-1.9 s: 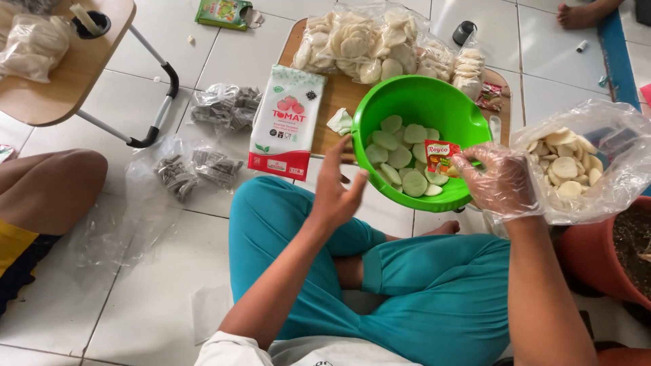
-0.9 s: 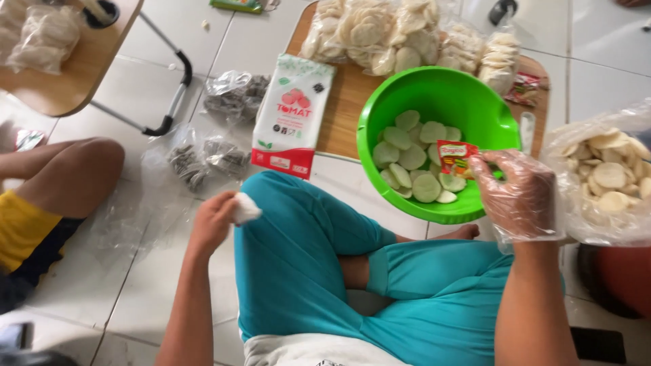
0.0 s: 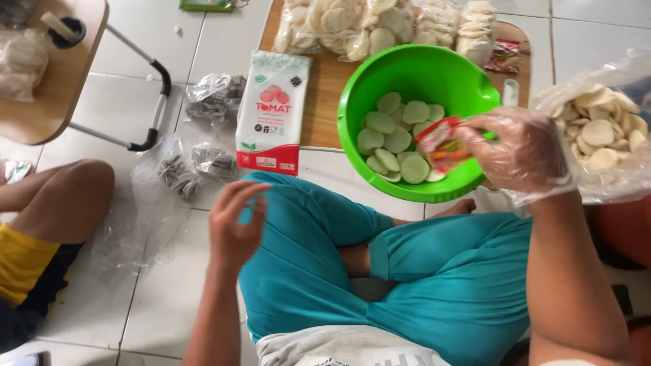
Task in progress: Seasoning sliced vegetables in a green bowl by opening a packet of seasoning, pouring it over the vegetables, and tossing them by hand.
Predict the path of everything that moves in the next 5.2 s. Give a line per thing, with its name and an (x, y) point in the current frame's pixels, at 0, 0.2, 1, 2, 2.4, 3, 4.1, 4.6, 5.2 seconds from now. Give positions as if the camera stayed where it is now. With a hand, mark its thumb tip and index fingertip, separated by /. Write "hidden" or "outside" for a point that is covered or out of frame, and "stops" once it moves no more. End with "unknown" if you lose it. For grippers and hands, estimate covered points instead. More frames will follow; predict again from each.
red Royco seasoning sachet: (441, 143) (435, 111) (459, 110) (450, 124) (453, 126) (451, 121) (437, 124) (439, 128) (447, 131)
left hand: (261, 197)/(269, 186) (368, 166)/(376, 146) (445, 109)/(435, 111) (455, 107)/(454, 119) (457, 112)/(456, 117) (458, 119)/(456, 121) (439, 119)/(431, 126) (439, 121)/(432, 125) (458, 120)/(442, 124)
right hand: (460, 127)/(468, 125) (452, 120)/(450, 109) (477, 127)/(482, 129) (459, 130)/(461, 132) (469, 134)/(473, 142) (472, 120)/(473, 124) (460, 128)/(461, 133) (452, 141)/(451, 146) (445, 148)/(464, 152)

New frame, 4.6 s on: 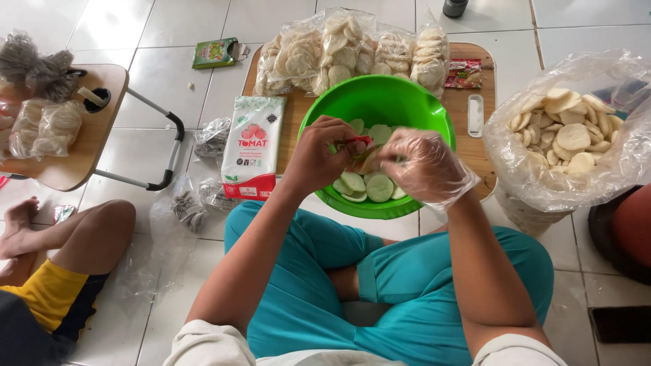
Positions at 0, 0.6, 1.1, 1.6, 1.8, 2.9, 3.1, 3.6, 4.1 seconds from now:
red Royco seasoning sachet: (362, 148) (367, 150) (372, 155) (368, 151) (368, 138) (385, 129) (389, 125) (390, 120) (414, 132)
left hand: (362, 142)/(357, 146) (372, 140)/(361, 145) (370, 148)/(363, 148) (375, 156)/(368, 152) (363, 141)/(355, 126) (379, 120)/(381, 127) (365, 121)/(381, 83) (367, 98)/(375, 129) (403, 111)/(392, 144)
right hand: (375, 159)/(375, 163) (369, 165)/(387, 168) (383, 161)/(391, 168) (382, 163)/(389, 167) (392, 143)/(383, 120) (399, 133)/(396, 132) (399, 127)/(404, 127) (412, 123)/(407, 138) (410, 123)/(408, 149)

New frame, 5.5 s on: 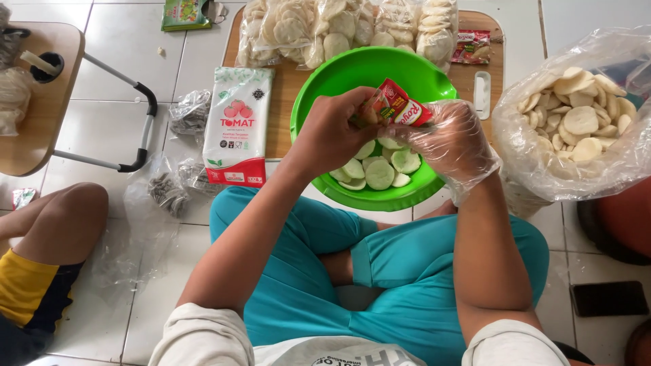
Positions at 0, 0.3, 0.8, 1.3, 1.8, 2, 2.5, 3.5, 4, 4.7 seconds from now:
red Royco seasoning sachet: (398, 107) (395, 105) (377, 93) (434, 87) (366, 134) (331, 111) (397, 134) (328, 62) (420, 134) (329, 77)
left hand: (385, 130)/(383, 97) (375, 120)/(383, 98) (357, 114)/(335, 115) (406, 113)/(395, 114) (351, 155)/(339, 157) (326, 127)/(307, 135) (386, 145)/(359, 161) (316, 80)/(299, 98) (405, 158)/(396, 165) (318, 106)/(306, 117)
right hand: (381, 126)/(395, 125) (382, 117)/(402, 120) (369, 120)/(375, 113) (420, 118)/(438, 109) (350, 154)/(366, 147) (317, 138)/(331, 125) (383, 157)/(406, 146) (312, 86)/(337, 90) (407, 162)/(436, 156) (312, 103)/(344, 103)

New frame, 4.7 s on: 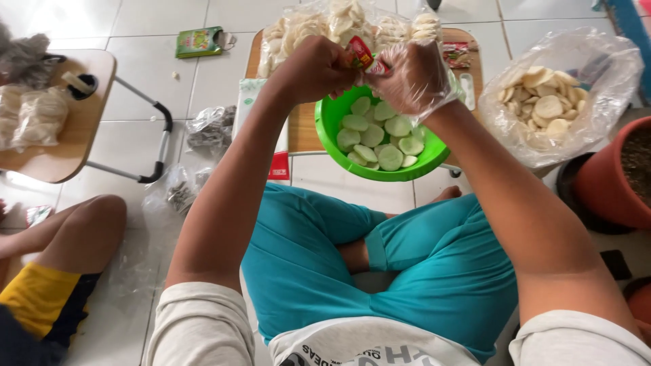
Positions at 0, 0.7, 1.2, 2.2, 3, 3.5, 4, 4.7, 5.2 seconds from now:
red Royco seasoning sachet: (365, 57) (365, 86) (391, 53) (344, 59) (432, 86) (434, 112) (465, 122) (453, 111) (453, 111)
left hand: (356, 79)/(346, 90) (362, 104)/(351, 110) (385, 75)/(369, 86) (348, 82)/(332, 92) (429, 99)/(426, 117) (426, 127)/(442, 148) (420, 138)/(427, 131) (478, 199)/(448, 181) (465, 204)/(455, 206)
right hand: (352, 78)/(374, 78) (358, 106)/(371, 102) (381, 73)/(396, 68) (342, 82)/(350, 81) (437, 99)/(443, 98) (455, 115)/(459, 108) (476, 120)/(483, 115) (446, 118)/(484, 85) (494, 109)/(498, 88)

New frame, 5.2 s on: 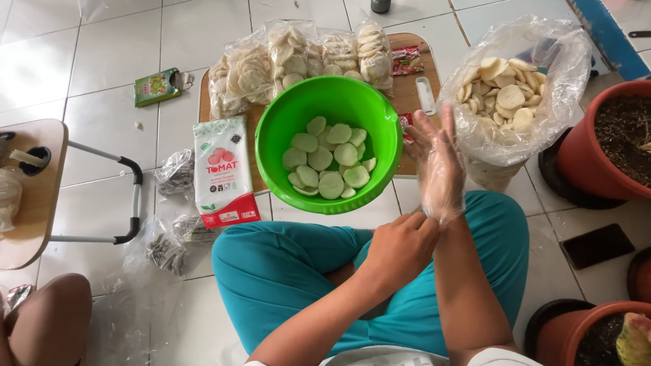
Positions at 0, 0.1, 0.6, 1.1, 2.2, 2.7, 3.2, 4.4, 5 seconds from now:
left hand: (435, 233)/(425, 237) (445, 231)/(434, 240) (469, 243)/(437, 236) (473, 245)/(463, 252) (504, 260)/(495, 267) (503, 259)/(488, 269) (445, 192)/(442, 176) (396, 177)/(404, 178) (410, 185)/(409, 186)
right hand: (443, 132)/(447, 105) (453, 136)/(460, 102) (523, 143)/(476, 96) (557, 155)/(500, 105) (623, 178)/(577, 177) (568, 176)/(508, 179) (500, 193)/(454, 190) (458, 214)/(416, 185) (458, 219)/(416, 190)

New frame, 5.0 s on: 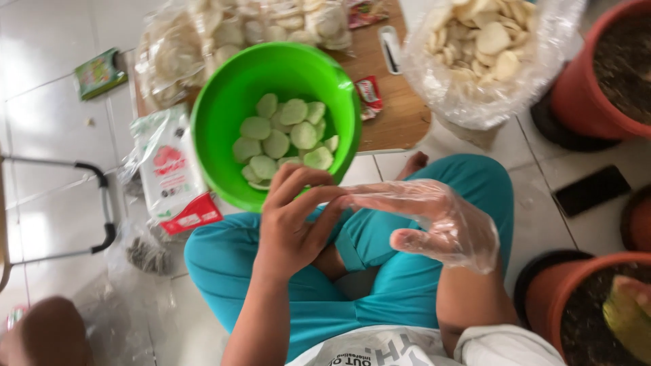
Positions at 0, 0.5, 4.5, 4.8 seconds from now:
left hand: (344, 196)/(347, 194) (366, 188)/(361, 191) (218, 314)/(207, 305) (187, 322)/(166, 316)
right hand: (399, 240)/(353, 201) (403, 222)/(378, 178) unknown

